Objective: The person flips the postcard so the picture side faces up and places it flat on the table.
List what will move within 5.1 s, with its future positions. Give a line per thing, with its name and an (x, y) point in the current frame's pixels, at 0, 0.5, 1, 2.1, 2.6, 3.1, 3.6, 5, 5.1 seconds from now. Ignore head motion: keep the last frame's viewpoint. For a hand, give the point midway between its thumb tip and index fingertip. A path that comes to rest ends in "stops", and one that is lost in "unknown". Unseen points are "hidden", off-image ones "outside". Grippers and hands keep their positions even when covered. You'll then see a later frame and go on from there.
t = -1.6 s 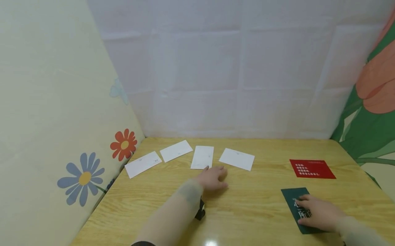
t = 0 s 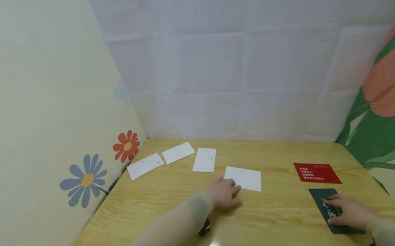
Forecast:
white postcard with dark calligraphy: (243, 178) (241, 190) (238, 197) (234, 209) stops
left hand: (228, 192) (225, 206) (224, 216) (220, 230) (219, 222) (207, 202) stops
right hand: (309, 211) (308, 209) (294, 197) (238, 201) stops

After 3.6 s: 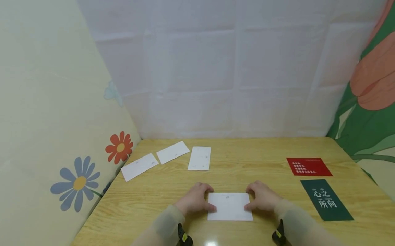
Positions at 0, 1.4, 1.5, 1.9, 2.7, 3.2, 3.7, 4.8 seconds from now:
white postcard with dark calligraphy: (230, 206) (230, 206) (230, 206) (230, 206) (230, 205) (230, 206) (231, 204) (231, 198)
left hand: (202, 198) (202, 200) (202, 200) (202, 200) (201, 199) (201, 199) (203, 197) (202, 187)
right hand: (231, 199) (232, 199) (232, 199) (232, 199) (231, 198) (231, 197) (232, 195) (233, 189)

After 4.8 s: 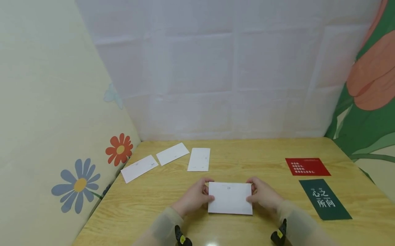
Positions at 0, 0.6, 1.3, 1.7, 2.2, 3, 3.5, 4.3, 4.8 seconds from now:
white postcard with dark calligraphy: (230, 198) (229, 192) (229, 189) (230, 190) (230, 190) (231, 195) (231, 198) (232, 201) (232, 203)
left hand: (201, 188) (200, 188) (197, 187) (197, 188) (199, 189) (199, 193) (199, 196) (200, 202) (202, 203)
right hand: (233, 190) (233, 188) (235, 186) (236, 187) (236, 190) (236, 194) (239, 197) (235, 200) (232, 201)

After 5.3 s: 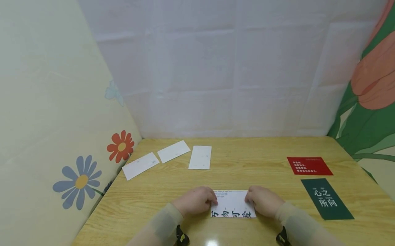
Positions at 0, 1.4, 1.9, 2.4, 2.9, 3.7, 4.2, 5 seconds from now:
white postcard with dark calligraphy: (233, 204) (231, 199) (232, 198) (234, 198) (236, 198) (236, 198) (246, 188) (264, 171)
white postcard with blue-bordered front: (200, 157) (200, 157) (200, 157) (200, 157) (200, 157) (200, 157) (200, 158) (208, 167)
left hand: (201, 203) (210, 199) (215, 195) (220, 197) (222, 197) (203, 174) (196, 172) (199, 183)
right hand: (233, 201) (231, 209) (228, 213) (224, 221) (222, 222) (220, 219) (231, 207) (251, 189)

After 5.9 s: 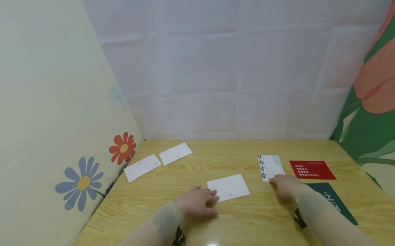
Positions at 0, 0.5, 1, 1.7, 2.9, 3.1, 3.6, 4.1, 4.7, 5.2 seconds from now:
white postcard with blue-bordered front: (228, 187) (234, 199) (235, 208) (235, 217) stops
left hand: (206, 204) (206, 213) (206, 224) (205, 231) (206, 203) (207, 205) (206, 207) (206, 207) (206, 208) (205, 205)
right hand: (260, 184) (261, 184) (262, 183) (261, 182) (239, 198) (237, 202) stops

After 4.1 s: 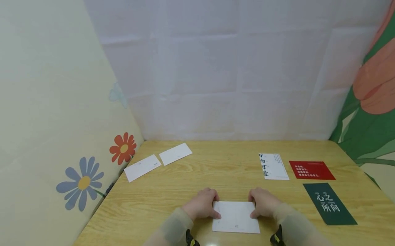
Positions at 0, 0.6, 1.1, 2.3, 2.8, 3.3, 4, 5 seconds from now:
white postcard with blue-bordered front: (236, 217) (236, 217) (235, 216) (235, 208) (235, 203) (234, 199) (233, 193) (233, 200)
left hand: (207, 207) (207, 208) (206, 205) (204, 196) (204, 192) (204, 189) (204, 188) (202, 200)
right hand: (236, 208) (235, 207) (237, 205) (237, 195) (238, 191) (238, 189) (237, 188) (238, 204)

